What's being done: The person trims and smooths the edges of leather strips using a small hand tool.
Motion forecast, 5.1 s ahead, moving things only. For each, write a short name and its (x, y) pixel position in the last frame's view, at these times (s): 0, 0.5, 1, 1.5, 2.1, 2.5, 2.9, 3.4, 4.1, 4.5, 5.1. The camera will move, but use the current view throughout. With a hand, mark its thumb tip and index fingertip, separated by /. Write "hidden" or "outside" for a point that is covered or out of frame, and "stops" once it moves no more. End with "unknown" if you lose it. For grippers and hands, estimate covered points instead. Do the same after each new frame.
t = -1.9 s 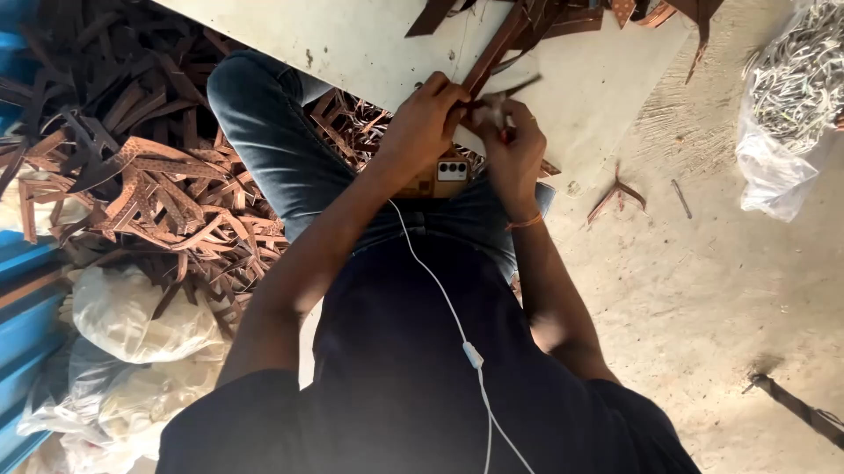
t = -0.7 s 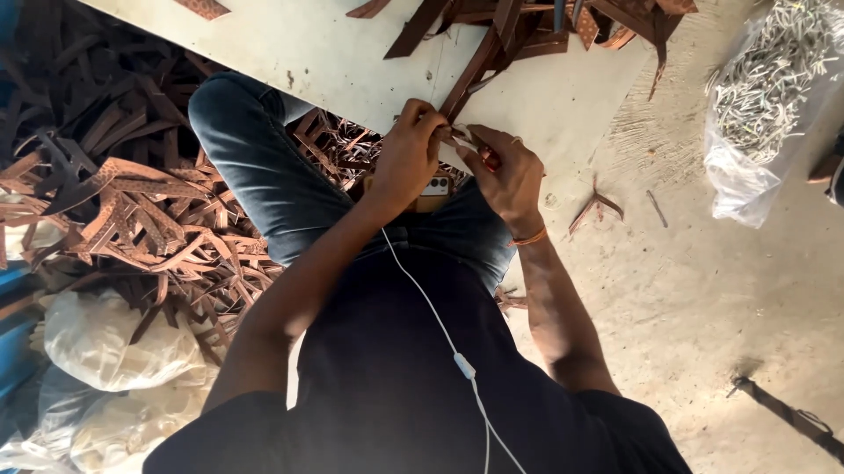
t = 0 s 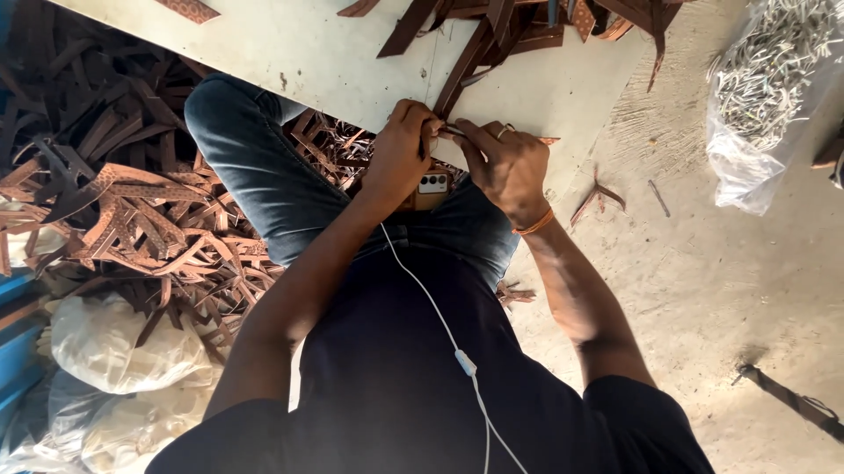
red-handled metal thread snips: (462, 134) (466, 136) (455, 127) (453, 126) (472, 140) (453, 129) (464, 135) (473, 142) (476, 150) (492, 143) (473, 147)
brown Y-shaped leather strap: (448, 96) (446, 95) (448, 93) (446, 93) (446, 97) (446, 96) (447, 96) (451, 84) (474, 111) (463, 111) (461, 103)
left hand: (431, 124)/(431, 121) (428, 120)/(428, 122) (431, 123)/(430, 119) (430, 123)/(430, 119) (424, 133)/(428, 121) (422, 136)/(428, 117) (423, 128)/(426, 124) (445, 133)/(440, 107) (439, 123)/(436, 118) (444, 135)/(430, 136) (439, 127)/(438, 120)
right hand: (457, 134)/(462, 121) (456, 132)/(458, 124) (452, 126)/(454, 115) (456, 127)/(454, 117) (460, 129)/(457, 115) (457, 128)/(456, 121) (451, 137)/(452, 125) (464, 151)/(477, 132) (456, 141)/(481, 134) (473, 145)/(492, 151) (463, 146)/(472, 133)

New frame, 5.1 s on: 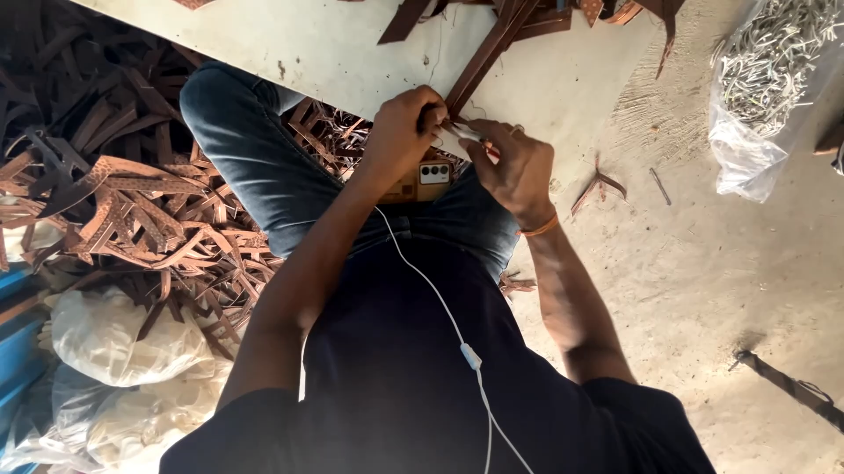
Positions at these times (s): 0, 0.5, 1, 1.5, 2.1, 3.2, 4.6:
red-handled metal thread snips: (475, 137) (476, 133) (471, 127) (491, 139) (498, 142) (470, 150) (472, 143)
left hand: (440, 118)/(438, 110) (438, 132)/(435, 109) (435, 127)/(437, 113) (442, 110)/(441, 107) (459, 125)/(436, 127) (387, 215)/(381, 217) (436, 109)/(419, 109)
right hand: (464, 136)/(474, 122) (468, 126)/(469, 121) (464, 126)/(467, 118) (459, 134)/(485, 114) (494, 146)/(498, 124) (465, 157)/(470, 128) (473, 151)/(472, 124)

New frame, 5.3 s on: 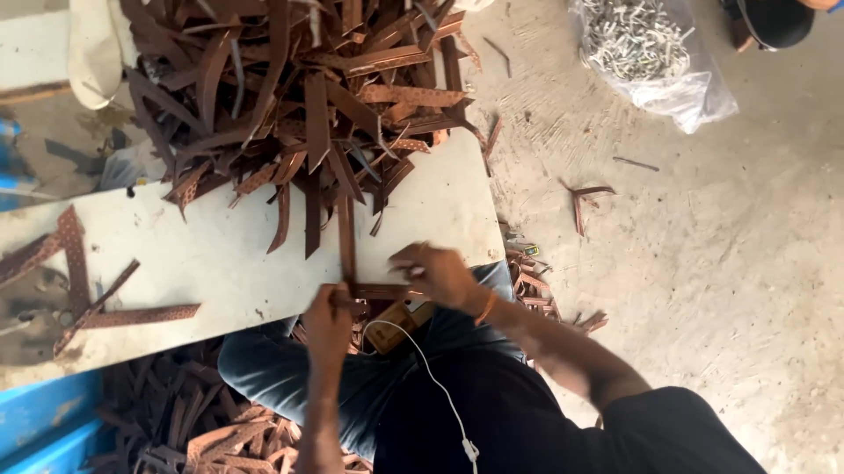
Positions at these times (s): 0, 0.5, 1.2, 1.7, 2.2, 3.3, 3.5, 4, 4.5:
red-handled metal thread snips: (413, 271) (389, 286) (386, 285) (385, 276) (385, 277) (393, 267) (390, 268) (363, 261) (358, 257)
brown Y-shaped leather strap: (350, 263) (368, 250) (360, 250) (359, 243) (358, 243) (369, 237) (363, 241) (364, 231) (362, 230)
left hand: (343, 286)/(346, 294) (365, 279)/(356, 281) (356, 270)/(348, 272) (354, 270)/(347, 274) (353, 268)/(347, 273) (364, 265)/(362, 260) (364, 260)/(361, 258) (362, 266)/(360, 253) (363, 265)/(358, 251)
right hand: (404, 275)/(393, 260) (397, 290)/(383, 273) (397, 288)/(380, 268) (396, 284)/(379, 266) (396, 283)/(377, 264) (397, 273)/(371, 252) (387, 267)/(369, 251) (358, 264)/(353, 254) (363, 259)/(356, 250)

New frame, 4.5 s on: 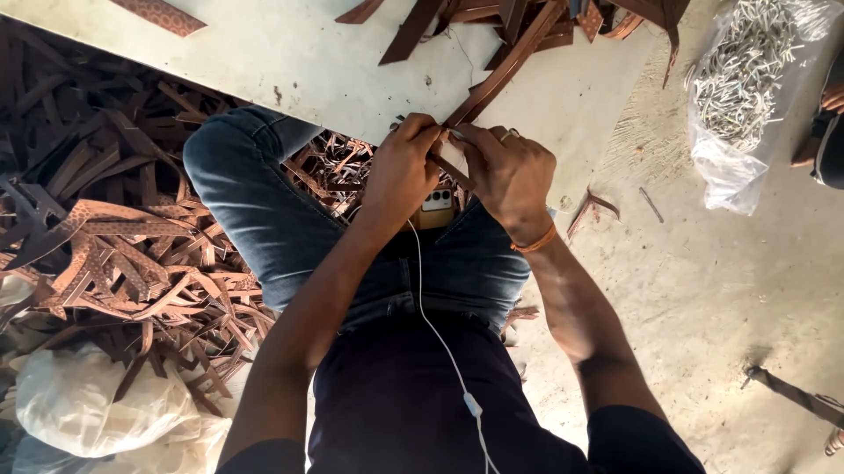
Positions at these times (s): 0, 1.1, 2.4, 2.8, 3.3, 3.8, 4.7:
red-handled metal thread snips: (459, 137) (473, 165) (489, 172) (500, 202) (493, 161) (475, 156) (476, 160)
brown Y-shaped leather strap: (466, 111) (463, 102) (453, 128) (460, 125) (441, 100) (440, 103) (447, 111)
left hand: (436, 149)/(442, 130) (332, 148)/(341, 142) (408, 156)/(401, 148) (451, 158)/(447, 150) (440, 139)/(436, 124) (441, 147)/(431, 127) (430, 131)/(429, 133)
right hand: (462, 143)/(465, 127) (451, 157)/(465, 123) (481, 173)/(484, 151) (498, 203)/(496, 187) (477, 153)/(495, 145) (454, 151)/(470, 147) (461, 157)/(470, 133)

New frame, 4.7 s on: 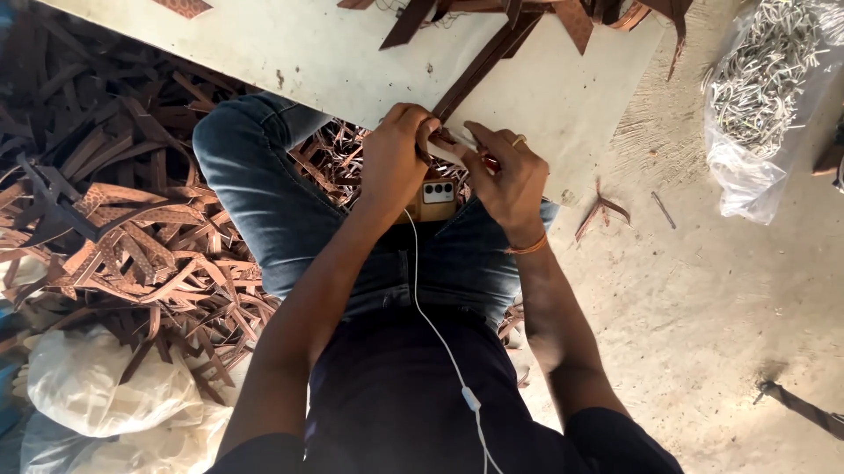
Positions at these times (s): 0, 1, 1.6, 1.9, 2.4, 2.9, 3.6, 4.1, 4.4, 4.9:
red-handled metal thread snips: (477, 151) (462, 136) (458, 135) (457, 133) (456, 140) (450, 136) (457, 137) (452, 132) (469, 138) (488, 143)
left hand: (432, 121)/(430, 123) (434, 125)/(430, 123) (432, 125)/(433, 124) (434, 134)/(433, 126) (420, 127)/(426, 124) (416, 125)/(421, 124) (420, 125)/(423, 122) (432, 149)/(433, 131) (419, 128)/(424, 120) (453, 131)/(441, 117)
right hand: (462, 148)/(472, 123) (463, 141)/(461, 120) (464, 142)/(460, 124) (462, 140)/(458, 123) (459, 141)/(456, 129) (457, 141)/(454, 130) (454, 140)/(463, 126) (453, 131)/(457, 116) (462, 139)/(465, 129) (469, 152)/(490, 120)

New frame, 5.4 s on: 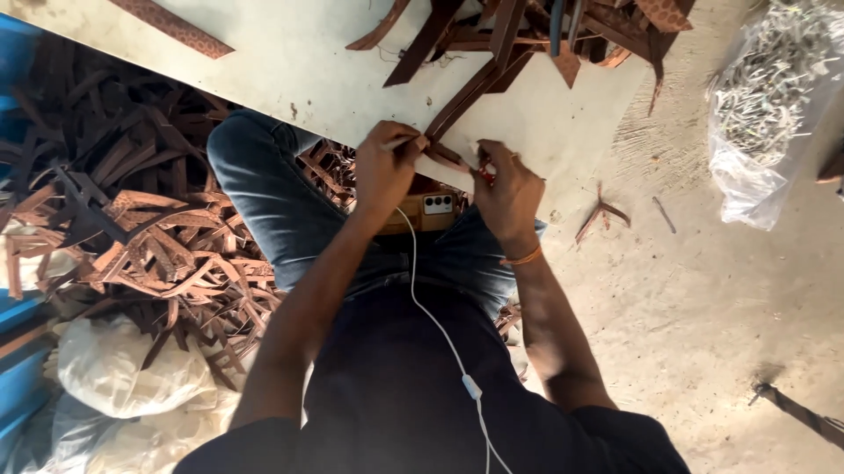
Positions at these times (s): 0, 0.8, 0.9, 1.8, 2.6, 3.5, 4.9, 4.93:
red-handled metal thread snips: (484, 163) (443, 149) (442, 149) (437, 148) (434, 146) (435, 142) (422, 141) (422, 140)
left hand: (423, 139)/(415, 138) (415, 144)/(414, 138) (415, 146)/(414, 137) (406, 133)/(406, 133) (403, 131)/(403, 133) (405, 132)/(404, 132) stops
right hand: (474, 167)/(479, 141) (440, 151)/(442, 139) (438, 150)/(439, 140) (432, 149)/(438, 143) (434, 151)/(436, 135) (444, 151)/(436, 134) (429, 150)/(426, 134) (429, 149)/(426, 134)

